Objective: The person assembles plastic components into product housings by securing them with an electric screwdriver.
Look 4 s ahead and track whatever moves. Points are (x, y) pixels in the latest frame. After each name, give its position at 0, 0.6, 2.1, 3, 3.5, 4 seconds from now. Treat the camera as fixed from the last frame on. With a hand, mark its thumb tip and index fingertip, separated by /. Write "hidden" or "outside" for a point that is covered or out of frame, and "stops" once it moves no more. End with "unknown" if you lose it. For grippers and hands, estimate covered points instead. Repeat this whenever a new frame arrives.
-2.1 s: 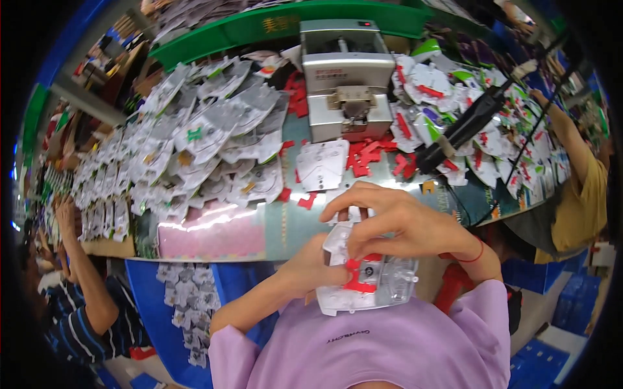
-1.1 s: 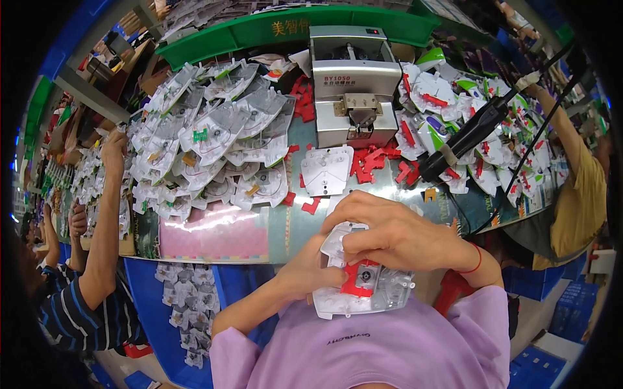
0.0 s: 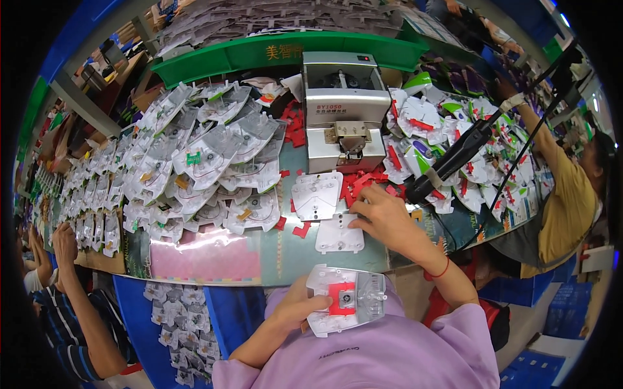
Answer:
white plastic housing with red insert: (347, 299) (335, 279) (370, 270) (383, 269) (393, 268) (392, 269)
white plastic cover plate: (340, 234) (388, 199) (436, 230) (415, 262) (418, 265) (411, 263)
left hand: (331, 299)/(336, 279) (317, 284)/(324, 254) (354, 270)/(361, 247) (373, 267)/(377, 247) (388, 269)/(393, 247) (386, 270)/(394, 246)
right hand: (355, 223)/(359, 212) (402, 207)/(404, 201) (444, 225)/(447, 223) (440, 246)/(438, 240) (432, 263)/(435, 254) (428, 268)/(431, 259)

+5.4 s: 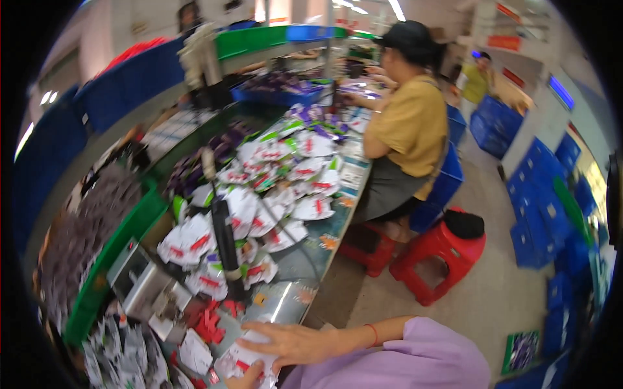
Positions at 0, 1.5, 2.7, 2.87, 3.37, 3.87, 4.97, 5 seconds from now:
white plastic housing with red insert: (247, 364) (262, 354) (272, 357) (266, 361) (259, 364) (249, 366) (251, 375) (251, 375)
white plastic cover plate: (255, 352) (267, 349) (275, 354) (270, 356) (263, 359) (252, 361) (256, 365) (255, 366)
right hand: (273, 369)/(240, 341) (283, 336)/(288, 343) (270, 340)/(289, 350) (271, 343)/(289, 352) (272, 338)/(280, 352) (279, 297)/(276, 266) (229, 289)/(233, 243) (229, 289)/(233, 243)

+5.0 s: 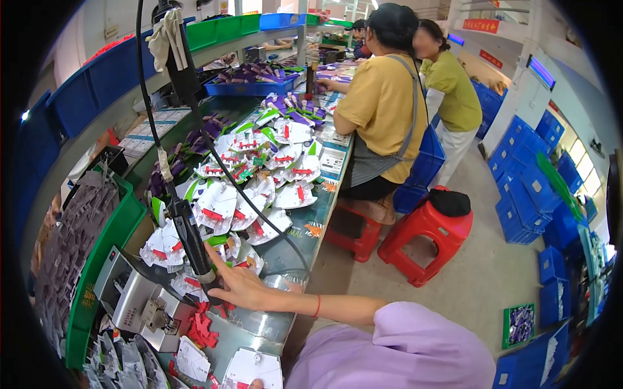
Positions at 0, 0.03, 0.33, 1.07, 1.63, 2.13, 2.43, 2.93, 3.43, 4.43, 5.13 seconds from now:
white plastic housing with red insert: (251, 378) (251, 379) (248, 379) (247, 382) (244, 378) (250, 382) (244, 373) (226, 382) (221, 380) (221, 383) (225, 376)
white plastic cover plate: (254, 368) (254, 368) (252, 369) (250, 371) (247, 368) (254, 371) (246, 360) (224, 369) (218, 366) (220, 370) (223, 364)
black electric screwdriver: (194, 248) (194, 248) (198, 247) (205, 259) (263, 265) (285, 234) (267, 201) (191, 202) (206, 215) (253, 261) (212, 199)
left hand: (259, 383)/(248, 378) (259, 384)/(248, 378) (253, 384)/(244, 379) (252, 385)/(247, 380) (250, 382)/(246, 374) (256, 382)/(242, 374) (250, 372)/(233, 362) (229, 379)/(217, 373) (223, 377)/(211, 371) (221, 379)/(208, 369) (227, 375)/(216, 365)
right hand: (214, 292)/(211, 244) (213, 292)/(211, 243) (212, 297)/(209, 246) (228, 329)/(195, 290) (227, 350)/(211, 342) (202, 344)/(192, 331) (182, 321)/(166, 302) (140, 329)/(130, 316) (170, 355)/(163, 348) (195, 382)/(207, 374) (147, 332)/(146, 322)

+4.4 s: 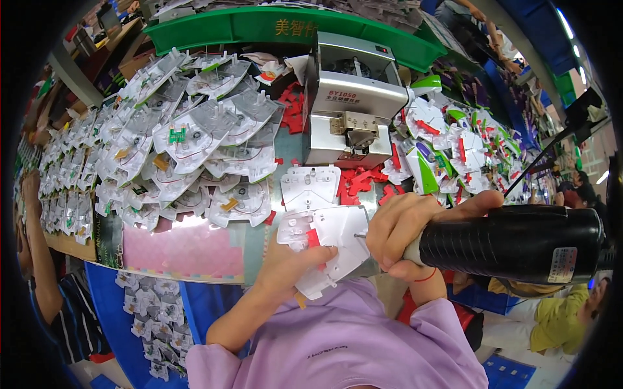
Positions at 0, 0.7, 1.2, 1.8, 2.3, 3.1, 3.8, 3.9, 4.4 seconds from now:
white plastic housing with red insert: (321, 247) (319, 239) (333, 249) (329, 248) (331, 249) (336, 249) stops
white plastic cover plate: (342, 239) (336, 232) (351, 244) (346, 245) (348, 245) (354, 247) stops
black electric screwdriver: (501, 243) (500, 157) (499, 141) (472, 112) (429, 79) (544, 138) (503, 111) (476, 100) (498, 155)
left hand: (336, 249)/(323, 220) (328, 244)/(322, 221) (340, 255)/(333, 231) (338, 254)/(330, 229) (340, 254)/(334, 228) (343, 257)/(336, 228) (344, 261)/(336, 234) stops
right hand: (424, 272)/(405, 263) (376, 144)/(389, 138) (384, 173)/(396, 168) (347, 133)/(365, 134) (347, 126)/(364, 128) (460, 80)/(467, 79) (397, 112)/(407, 100) (365, 117)/(377, 95) (382, 209)/(390, 198)

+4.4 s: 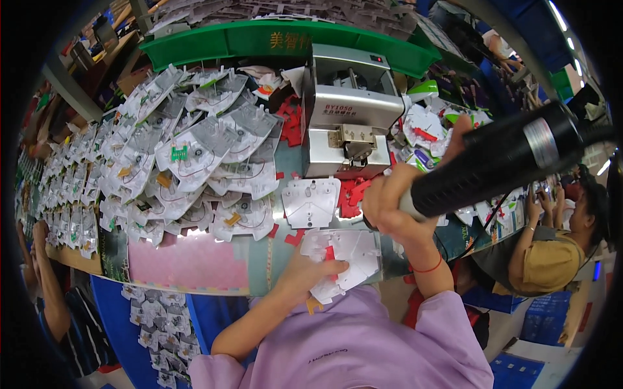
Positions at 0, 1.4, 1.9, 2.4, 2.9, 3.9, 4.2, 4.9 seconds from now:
white plastic housing with red insert: (338, 261) (344, 250) (327, 244) (327, 243) (338, 244) (428, 181) (494, 145) (524, 159)
white plastic cover plate: (356, 257) (362, 244) (343, 236) (344, 234) (356, 236) (439, 179) (505, 148) (528, 162)
black electric screwdriver: (492, 163) (500, 204) (456, 101) (480, 235) (484, 283) (471, 224) (458, 214) (444, 192)
left hand: (346, 268)/(340, 243) (356, 256)/(347, 241) (336, 248)/(332, 230) (338, 244)/(333, 224) (348, 247)/(340, 227) (396, 183)/(389, 169) (464, 141)/(467, 129) (445, 200)/(437, 162)
right hand: (379, 221)/(387, 210) (390, 233)/(399, 218) (358, 142)/(370, 147) (378, 283)/(412, 233) (378, 310)/(389, 297) (411, 234)/(412, 236) (403, 232)/(414, 227) (396, 222)/(428, 198)

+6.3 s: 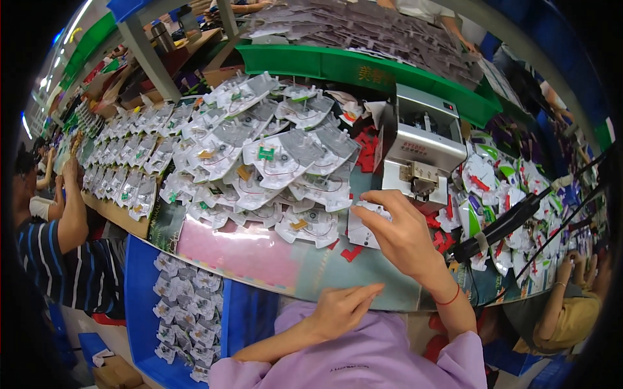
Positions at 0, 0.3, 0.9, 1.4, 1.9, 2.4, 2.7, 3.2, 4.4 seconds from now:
white plastic housing with red wires: (282, 158) (282, 158) (286, 162) (393, 245) (400, 261) (391, 258) (388, 258) (362, 250) (339, 236)
small green circuit board: (266, 154) (266, 154) (267, 164) (373, 254) (390, 280) (389, 313) (387, 333) (392, 327) hidden
left hand: (371, 298)/(379, 286) (369, 297)/(378, 285) (358, 288)/(367, 274) (388, 294)/(392, 253) (403, 299)/(400, 279) (399, 304)/(395, 282) (391, 293)/(389, 276) (361, 281)/(361, 262) (338, 267)/(342, 258)
right hand: (375, 224)/(362, 208) (343, 199)/(327, 184) (319, 198)/(308, 181) (425, 282)/(417, 284) (410, 313)/(425, 290) (395, 305)/(405, 295) (387, 335)/(393, 326) (392, 327)/(399, 315) (412, 262)/(416, 252)

